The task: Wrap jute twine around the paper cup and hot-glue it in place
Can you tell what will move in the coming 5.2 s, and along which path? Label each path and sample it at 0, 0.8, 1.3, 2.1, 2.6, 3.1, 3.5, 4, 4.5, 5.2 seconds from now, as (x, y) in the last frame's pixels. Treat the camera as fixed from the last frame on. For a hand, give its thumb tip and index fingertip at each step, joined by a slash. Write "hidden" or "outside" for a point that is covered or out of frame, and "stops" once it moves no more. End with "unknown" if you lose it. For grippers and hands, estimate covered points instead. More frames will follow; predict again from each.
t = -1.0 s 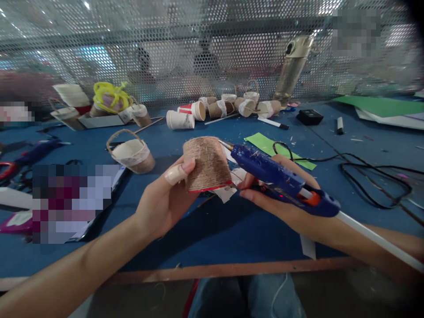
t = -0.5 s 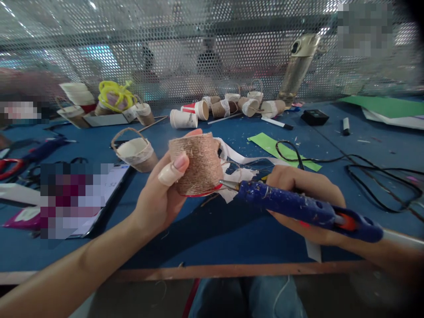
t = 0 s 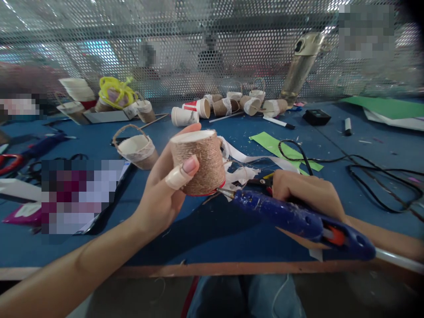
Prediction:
twine-wrapped paper cup: (198, 163) (198, 161) (199, 161) (208, 163) (206, 160) (207, 162) (206, 163) (210, 165) (213, 167) (220, 172)
blue hot glue gun: (295, 218) (294, 214) (293, 212) (270, 166) (280, 161) (296, 171) (310, 165) (302, 154) (297, 152) (296, 156)
jute twine strand: (211, 198) (211, 198) (211, 198) (232, 185) (230, 178) (235, 192) (238, 187) (242, 182) (246, 180) (250, 182)
left hand: (196, 157)/(200, 128) (185, 148)/(201, 131) (179, 143)/(195, 125) (191, 145)/(204, 139) (188, 144)/(203, 138) (196, 147)/(201, 138) (201, 150)/(200, 138) (201, 152)/(203, 140) (203, 157)/(204, 141) (198, 163)/(213, 145)
right hand: (271, 205)/(290, 213) (273, 209)/(291, 211) (276, 208)/(292, 207) (240, 189)/(245, 159) (246, 173)/(248, 169) (251, 191)/(256, 193) (256, 183)/(264, 184) (255, 173)/(261, 184) (255, 170)/(262, 180) (251, 176)/(258, 185)

